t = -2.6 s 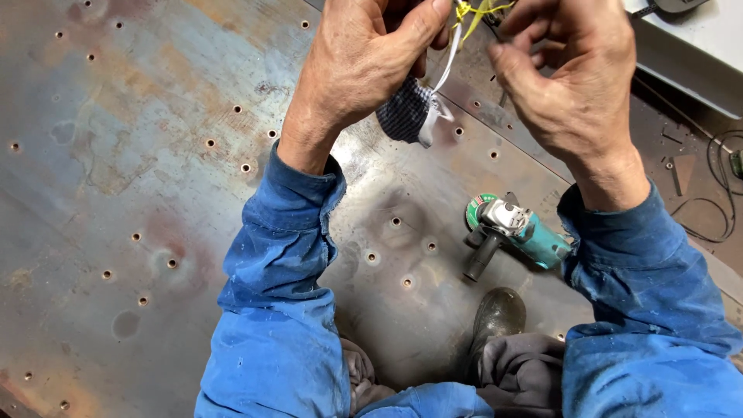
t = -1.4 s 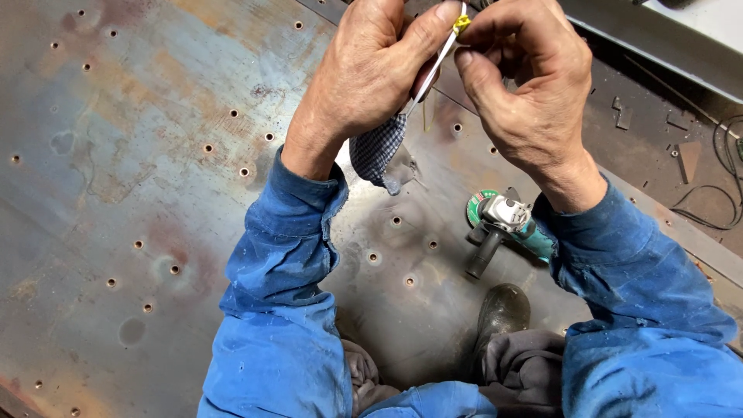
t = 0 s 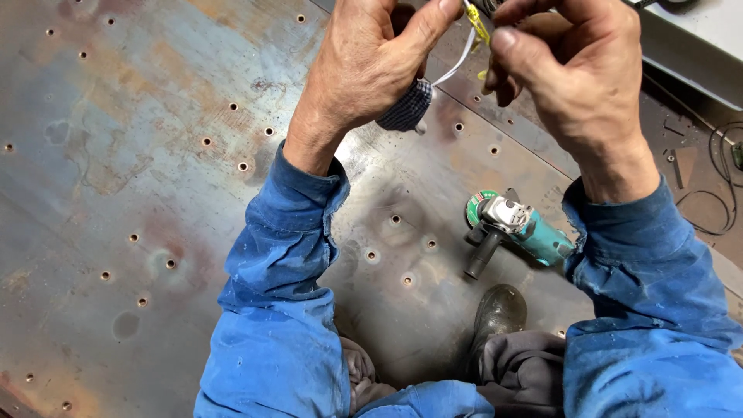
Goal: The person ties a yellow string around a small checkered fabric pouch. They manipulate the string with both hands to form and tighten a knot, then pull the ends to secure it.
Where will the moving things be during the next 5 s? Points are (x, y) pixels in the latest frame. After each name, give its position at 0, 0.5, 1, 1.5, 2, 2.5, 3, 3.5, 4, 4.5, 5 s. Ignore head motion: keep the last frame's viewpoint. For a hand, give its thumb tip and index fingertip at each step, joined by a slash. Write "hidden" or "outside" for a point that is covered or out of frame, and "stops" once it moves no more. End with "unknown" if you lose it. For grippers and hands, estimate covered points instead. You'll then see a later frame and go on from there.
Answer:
checkered fabric pouch with white loops: (406, 104) (392, 125) (400, 122) (396, 116) (400, 121) (404, 115) (407, 127) (402, 103) (405, 92) (402, 111) (389, 107)
yellow string: (478, 26) (471, 35) (490, 44) (490, 35) (483, 44) (467, 20) (455, 20) (454, 61) (449, 34) (465, 36) (451, 23)
left hand: outside (458, 18)/(452, 4) (461, 41)/(453, 34) (452, 29)/(445, 24) (461, 26)/(456, 30) (431, 33)/(457, 24) (440, 10)/(444, 41) (424, 8)/(426, 23) outside/(420, 31) outside/(440, 31) outside/(413, 40)
right hand: (500, 38)/(500, 24) (482, 48)/(480, 42) (525, 39)/(519, 30) (582, 30)/(571, 39) (545, 41)/(547, 33) (565, 20)/(562, 32) (568, 17)/(555, 28) (482, 94)/(483, 89) (456, 130)/(450, 118) (498, 35)/(498, 32) outside/(622, 37)

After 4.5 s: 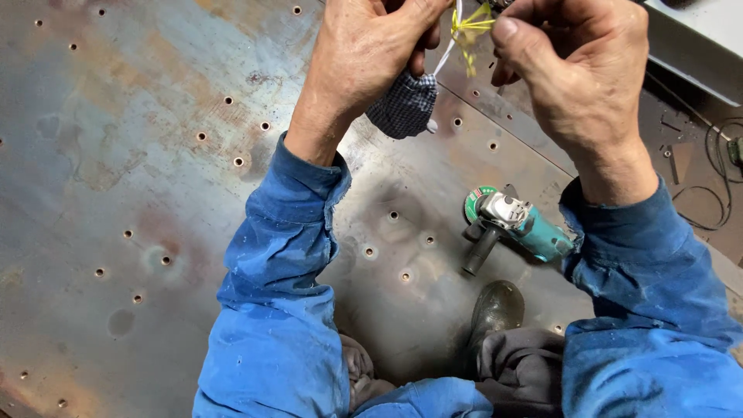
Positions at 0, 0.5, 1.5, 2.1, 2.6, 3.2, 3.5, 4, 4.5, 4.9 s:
checkered fabric pouch with white loops: (404, 104) (390, 101) (406, 114) (411, 108) (414, 106) (412, 111) (411, 116) (413, 118) (409, 115) (404, 119)
yellow string: (470, 27) (456, 13) (478, 23) (485, 31) (482, 33) (491, 47) (491, 45) (488, 38) (478, 37) (471, 41)
left hand: outside/(444, 22) outside/(416, 31) outside/(452, 38) (467, 8)/(468, 29) (467, 11)/(467, 32) (457, 55)/(461, 53) (459, 62)/(469, 52) (454, 56)/(463, 42) (450, 57)/(469, 53) (443, 55)/(439, 56)
right hand: (505, 26)/(505, 23) outside/(633, 29) (492, 36)/(489, 15) (504, 33)/(502, 28) (498, 34)/(494, 29) (521, 45)/(514, 40) (521, 43)/(514, 40) (520, 32)/(517, 40) (508, 25)/(494, 31) (509, 39)/(499, 43)

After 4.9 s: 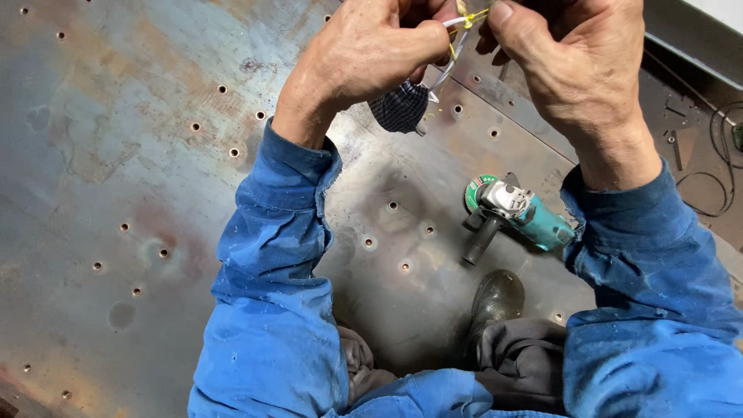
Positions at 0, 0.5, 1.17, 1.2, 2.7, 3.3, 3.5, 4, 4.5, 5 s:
checkered fabric pouch with white loops: (401, 106) (407, 102) (406, 92) (408, 90) (423, 95) (415, 97) (410, 94) (430, 85) (437, 74) (435, 82)
yellow string: (470, 20) (488, 11) (474, 11) (475, 11) (492, 28) (464, 14) (475, 21) (484, 22) (491, 26) (490, 24)
left hand: (440, 36)/(436, 38) (462, 44)/(462, 29) (460, 27)/(456, 15) (461, 28)/(457, 15) (462, 6)/(490, 3) (441, 2)/(445, 39) outside/(460, 13) (460, 15)/(456, 32) outside/(460, 22) outside/(465, 20)
right hand: (511, 17)/(500, 22) outside/(505, 12) (484, 31)/(487, 24) (486, 29)/(489, 22) outside (478, 30)/(473, 19) (500, 24)/(497, 15) (530, 3)/(517, 10) outside/(525, 18) (510, 5)/(504, 10)

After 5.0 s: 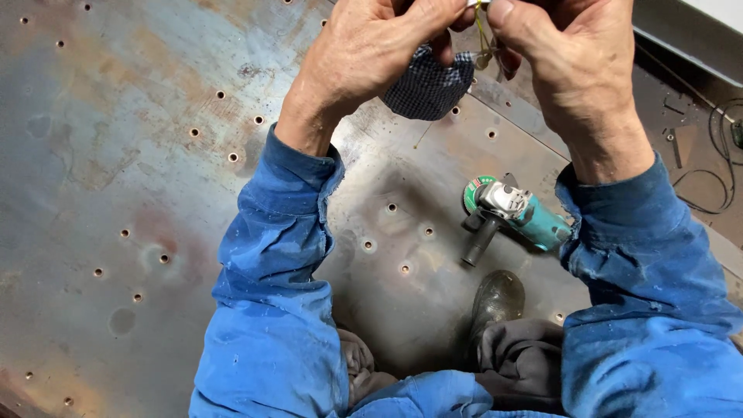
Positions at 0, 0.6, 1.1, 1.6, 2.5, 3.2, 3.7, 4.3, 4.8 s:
checkered fabric pouch with white loops: (427, 86) (427, 86) (402, 96) (409, 109) (403, 90) (396, 86) (402, 78) (424, 78) (411, 65)
yellow string: (481, 28) (478, 25) (466, 11) (481, 6) (476, 16) outside (474, 19) (498, 10) (470, 25)
left hand: outside/(456, 24) outside/(454, 27) outside/(457, 8) outside/(464, 18) outside/(455, 2) outside/(437, 1) outside outside/(475, 3) outside/(424, 9)
right hand: (499, 9)/(493, 14) (509, 17)/(507, 6) (504, 14)/(503, 3) (500, 19)/(500, 8) (487, 33)/(486, 25) outside (503, 59)/(504, 33) (503, 27)/(495, 23) (487, 81)/(483, 68)

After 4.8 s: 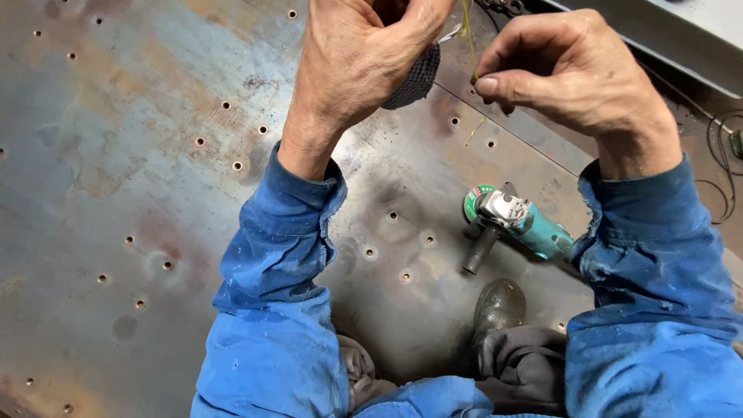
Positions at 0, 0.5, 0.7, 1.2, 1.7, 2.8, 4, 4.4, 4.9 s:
checkered fabric pouch with white loops: (413, 78) (425, 103) (419, 113) (417, 114) (417, 124) (426, 102) (422, 114) (431, 107) (432, 101)
yellow string: (469, 41) (478, 30) (476, 36) (479, 38) (487, 34) (484, 24) (483, 34) stops
left hand: outside/(425, 25) (468, 12)/(446, 40) (469, 14)/(447, 46) (469, 21)/(446, 49) (471, 23)/(459, 50) (470, 22)/(472, 27) (469, 28)/(466, 42) (473, 26)/(466, 41) (470, 31)/(470, 34)
right hand: (486, 93)/(482, 81) (512, 33)/(499, 18) (509, 38)/(496, 24) (504, 47)/(504, 35) (518, 45)/(513, 34) (494, 29)/(487, 33) (495, 39)/(494, 35) (501, 35)/(499, 29) (493, 38)/(490, 38)

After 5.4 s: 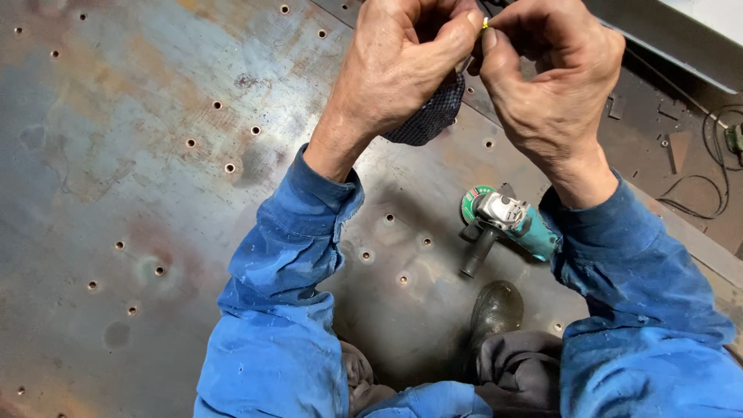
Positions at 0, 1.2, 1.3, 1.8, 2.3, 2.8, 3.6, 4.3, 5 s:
checkered fabric pouch with white loops: (428, 113) (424, 119) (424, 118) (418, 129) (426, 119) (432, 116) (422, 136) (417, 137) (426, 124)
yellow string: (485, 24) (485, 31) (486, 31) (494, 35) (488, 22) (491, 27) (482, 37) (479, 42) (483, 38)
left hand: (475, 16)/(474, 32) (479, 23)/(468, 39) (480, 24)/(468, 43) (482, 28)/(462, 51) (474, 15)/(459, 43) (479, 18)/(467, 44) (469, 35)/(469, 34) stops
right hand: (501, 35)/(499, 31) (509, 41)/(508, 36) (510, 42)/(510, 38) (514, 48)/(516, 42) (513, 43)/(513, 36) (517, 40)/(519, 31) (505, 49)/(512, 45) (514, 53)/(502, 38) (515, 61)/(511, 56)

